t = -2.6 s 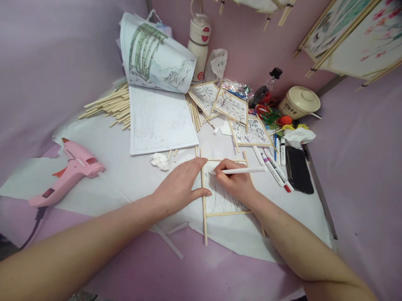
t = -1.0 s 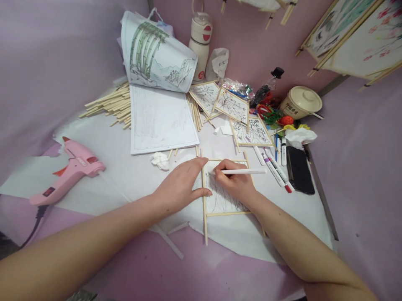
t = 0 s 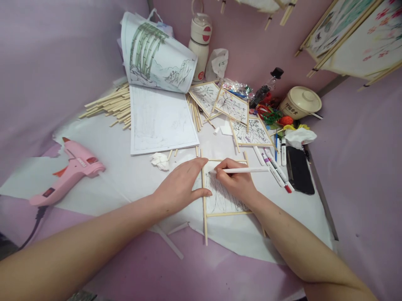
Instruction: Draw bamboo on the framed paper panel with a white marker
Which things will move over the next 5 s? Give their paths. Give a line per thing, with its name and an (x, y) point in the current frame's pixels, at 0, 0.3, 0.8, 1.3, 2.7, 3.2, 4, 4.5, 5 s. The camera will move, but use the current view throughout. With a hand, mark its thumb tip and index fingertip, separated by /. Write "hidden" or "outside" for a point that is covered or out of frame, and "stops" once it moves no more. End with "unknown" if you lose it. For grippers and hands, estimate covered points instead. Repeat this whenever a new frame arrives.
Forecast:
white marker pen: (240, 171) (238, 171) (237, 172) (248, 168) (241, 175) stops
right hand: (219, 171)/(218, 174) (219, 171)/(217, 176) (219, 173)/(217, 176) (225, 168)/(225, 172) (223, 178)/(220, 180) stops

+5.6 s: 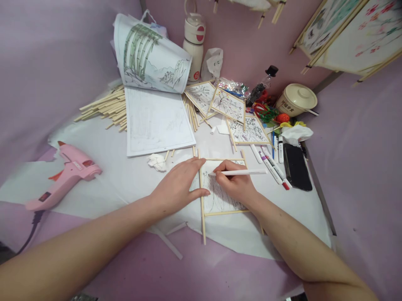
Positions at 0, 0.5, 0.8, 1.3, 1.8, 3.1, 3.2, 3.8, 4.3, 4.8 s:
white marker pen: (237, 173) (237, 173) (236, 173) (239, 173) (237, 173) (238, 174) (239, 174) (238, 174) (245, 173) (244, 166)
right hand: (219, 174)/(217, 177) (219, 175)/(217, 178) (219, 176)/(217, 178) (220, 175)/(218, 178) (220, 175)/(218, 178) (220, 177)/(220, 180) (221, 176)/(220, 179) (220, 176)/(218, 179) (222, 173)/(220, 175) (227, 170)/(224, 174)

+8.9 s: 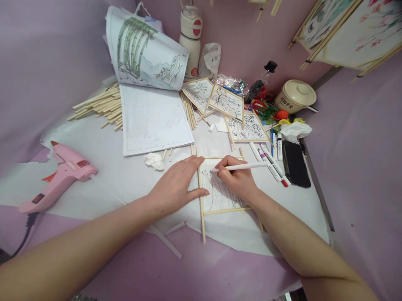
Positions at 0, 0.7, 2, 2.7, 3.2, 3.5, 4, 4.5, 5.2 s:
white marker pen: (239, 167) (238, 167) (239, 167) (239, 168) (240, 167) (239, 167) (241, 168) (239, 168) (254, 165)
right hand: (221, 169)/(219, 172) (220, 169)/(220, 173) (221, 168)/(220, 172) (222, 169)/(220, 173) (223, 168)/(222, 173) (222, 169)/(221, 174) (222, 169)/(222, 174) (220, 170)/(220, 174) (231, 162)/(227, 165)

